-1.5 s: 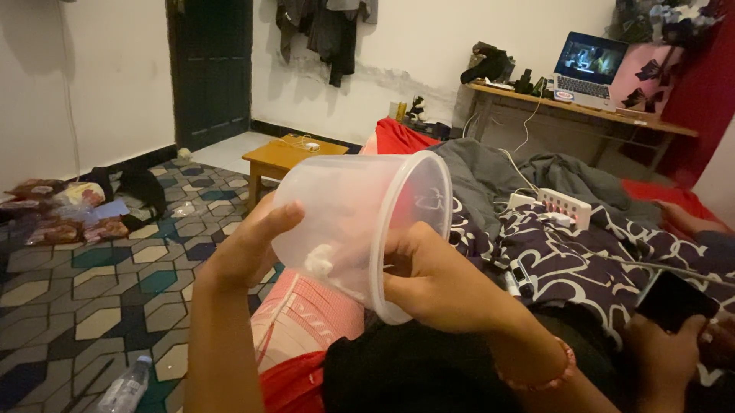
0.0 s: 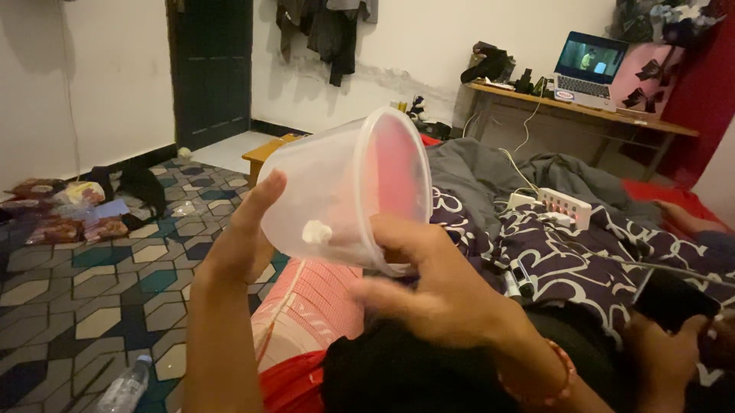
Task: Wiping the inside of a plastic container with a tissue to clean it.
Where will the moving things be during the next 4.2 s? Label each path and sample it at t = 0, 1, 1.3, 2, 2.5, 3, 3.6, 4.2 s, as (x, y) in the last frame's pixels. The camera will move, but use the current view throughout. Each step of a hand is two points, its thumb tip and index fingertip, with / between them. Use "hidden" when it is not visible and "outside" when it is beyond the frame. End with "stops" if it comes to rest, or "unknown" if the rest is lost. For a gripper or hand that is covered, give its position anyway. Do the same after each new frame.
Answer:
left hand: (276, 176)/(306, 164) (280, 181)/(309, 172) (280, 183)/(306, 175) (282, 186)/(308, 173) (284, 184)/(310, 176) (285, 184)/(314, 174) (286, 187)/(304, 179) (286, 184)/(314, 178)
right hand: (360, 283)/(333, 242) (337, 270)/(329, 250) stops

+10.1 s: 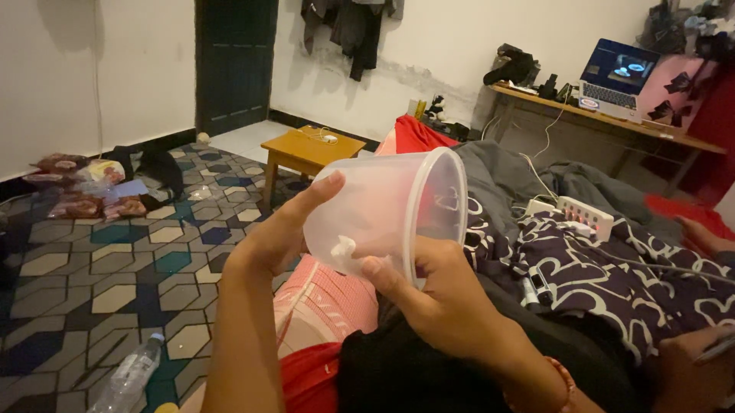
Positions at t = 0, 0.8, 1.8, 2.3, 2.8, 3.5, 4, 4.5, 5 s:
translucent round plastic container: (386, 219) (387, 219) (392, 241) (398, 249) (400, 251) (402, 263) (399, 254) (402, 255) (393, 257)
crumpled white tissue: (343, 249) (344, 249) (344, 268) (333, 264) (342, 268) (353, 282) (354, 269) (355, 270) (342, 273)
left hand: (334, 176)/(352, 189) (334, 178)/(349, 190) (332, 189)/(354, 190) (343, 196)/(364, 196) (346, 199)/(367, 199) (350, 205)/(377, 213) (344, 198)/(375, 205) (350, 200)/(377, 204) (346, 199)/(374, 212)
right hand: (371, 264)/(356, 256) (371, 264)/(356, 257) (410, 257)/(360, 266) (370, 295)/(347, 266) (371, 293)/(350, 268) (377, 295)/(359, 267) (376, 283)/(359, 267) (371, 291)/(355, 265) (380, 284)/(363, 265)

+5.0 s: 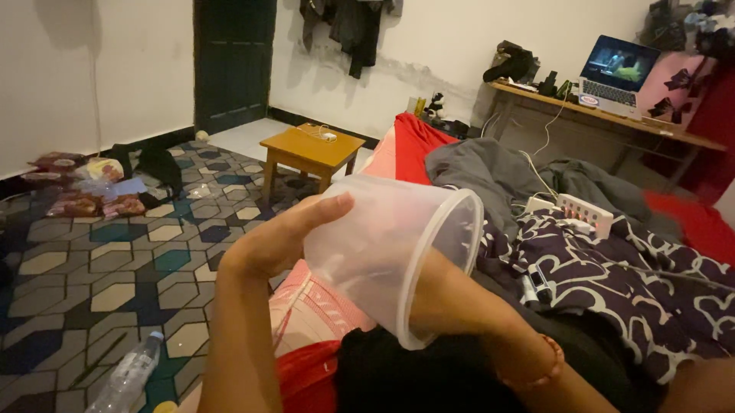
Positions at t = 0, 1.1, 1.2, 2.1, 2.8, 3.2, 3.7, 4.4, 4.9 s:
translucent round plastic container: (393, 255) (396, 246) (397, 252) (394, 251) (380, 185) (376, 190) (357, 231) (356, 271) (359, 291)
crumpled white tissue: (342, 271) (343, 259) (359, 281) (353, 276) (380, 231) (403, 208) (404, 216) (391, 257) (383, 324)
left hand: (345, 197)/(373, 210) (345, 193)/(367, 197) (348, 194)/(368, 200) (346, 198)/(372, 202) (305, 154)/(344, 155) (315, 148)/(347, 165) (281, 120)/(201, 89) (368, 301)/(359, 168) (361, 326)/(383, 180)
right hand: (380, 282)/(363, 263) (362, 284)/(344, 258) (369, 293)/(347, 267) (373, 271)/(358, 249) (413, 237)/(387, 229) (406, 223)/(394, 209) (408, 218)/(392, 210) (416, 223)/(382, 244) (386, 338)/(369, 334)

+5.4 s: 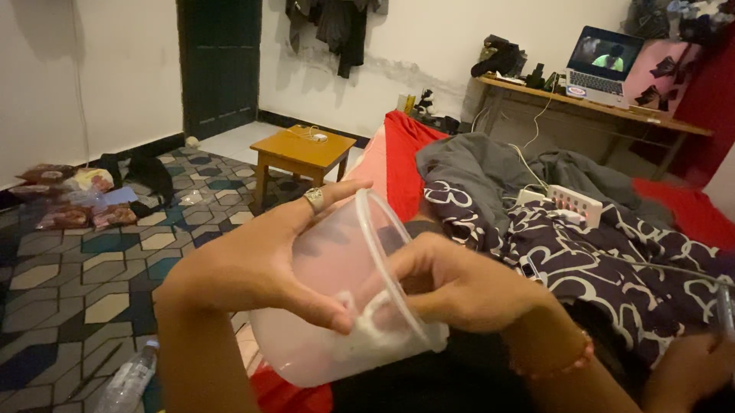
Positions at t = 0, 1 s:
crumpled white tissue: (373, 329) (332, 365)
right hand: (385, 322)/(362, 320) (381, 298)/(370, 291)

